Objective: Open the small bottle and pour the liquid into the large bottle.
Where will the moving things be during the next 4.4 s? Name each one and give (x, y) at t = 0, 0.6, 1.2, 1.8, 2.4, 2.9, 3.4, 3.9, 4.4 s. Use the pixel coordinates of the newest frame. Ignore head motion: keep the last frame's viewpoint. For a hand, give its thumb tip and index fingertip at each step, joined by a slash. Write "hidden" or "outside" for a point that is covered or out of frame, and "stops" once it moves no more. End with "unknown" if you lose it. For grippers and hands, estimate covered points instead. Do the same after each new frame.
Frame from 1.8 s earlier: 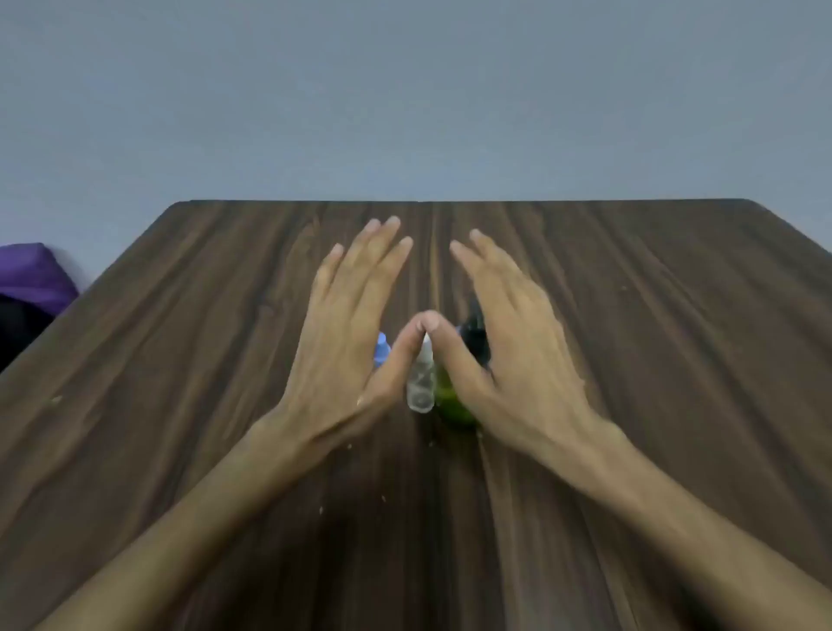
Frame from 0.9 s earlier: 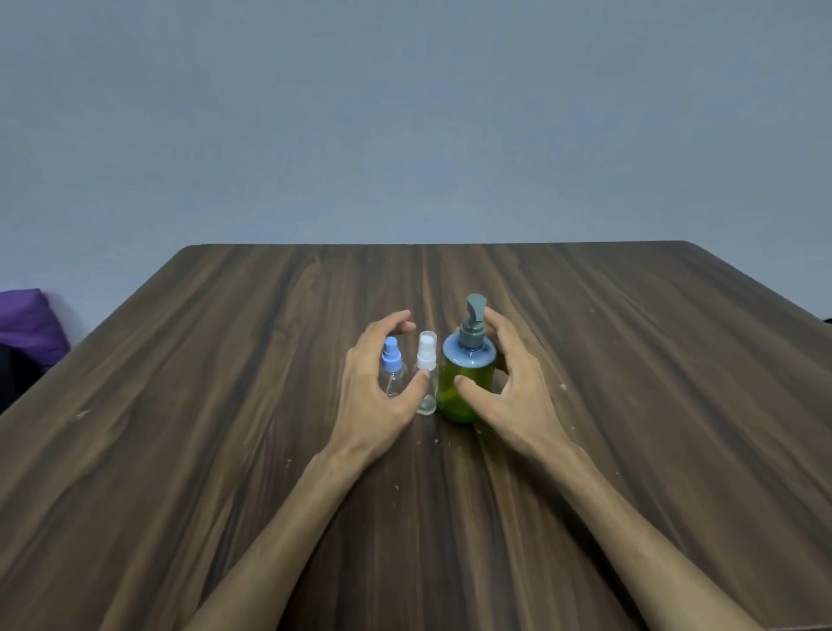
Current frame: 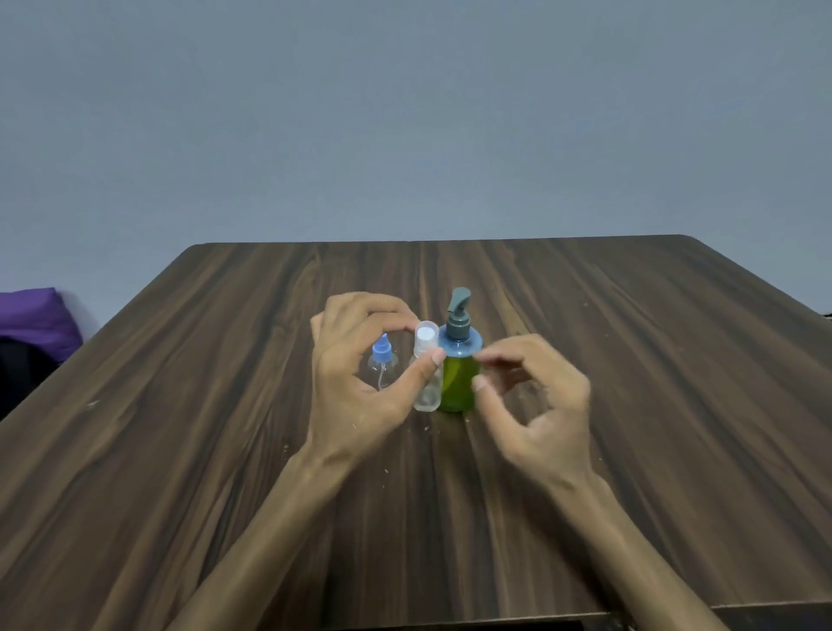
small clear plastic bottle: (428, 386) (425, 447) (440, 433) (448, 415) (441, 412) (442, 412) (440, 412) (438, 407) (413, 371)
white spray cap with tube: (426, 340) (421, 379) (425, 376) (426, 371) (329, 307) (349, 374) (369, 380) stops
left hand: (434, 344)/(416, 334) (434, 380)/(446, 386) (430, 386)/(449, 376) (440, 386)/(452, 365) (331, 321)/(318, 314) (351, 385)/(344, 380) (355, 394)/(353, 366) (453, 414)/(436, 386) (430, 366)/(426, 353)
right hand: (482, 378)/(483, 359) (418, 424)/(408, 420) (419, 422)/(422, 390) (427, 415)/(434, 384) (422, 420)/(435, 395) (422, 420)/(434, 394) (421, 421)/(433, 398) (423, 413)/(434, 384) (510, 284)/(485, 287)

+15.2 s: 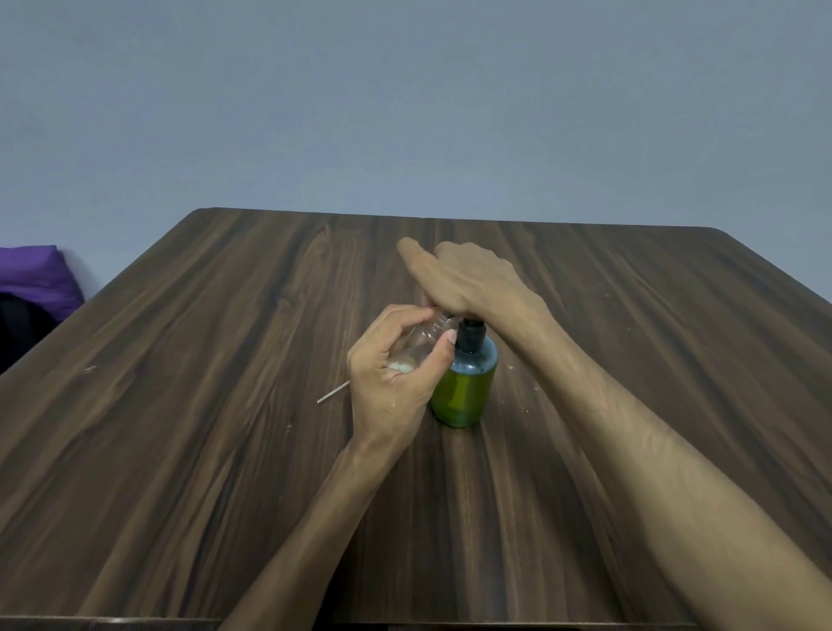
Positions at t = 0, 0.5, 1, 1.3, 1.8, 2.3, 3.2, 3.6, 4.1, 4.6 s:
right hand: (409, 240)/(423, 301) (419, 253)/(435, 286) (413, 252)/(435, 289) (414, 254)/(436, 292) (415, 251)/(438, 293) (415, 254)/(438, 295) (418, 243)/(441, 281) (417, 253)/(436, 291) stops

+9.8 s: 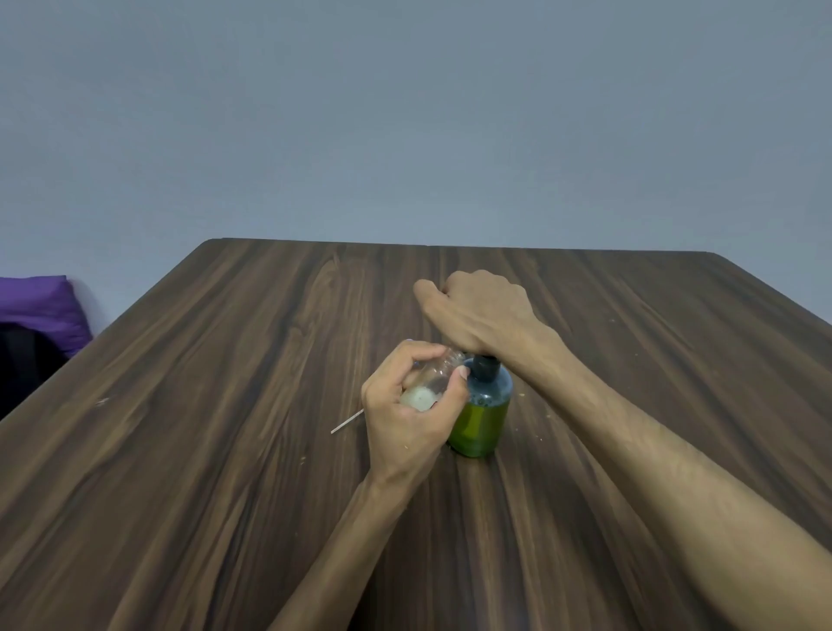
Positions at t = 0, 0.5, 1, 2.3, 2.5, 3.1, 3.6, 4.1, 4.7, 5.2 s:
right hand: (431, 283)/(455, 319) (432, 281)/(457, 321) (431, 280)/(456, 316) (432, 283)/(459, 320) (433, 279)/(458, 317) (444, 293)/(458, 314) (445, 296)/(443, 321) (451, 300)/(442, 317) stops

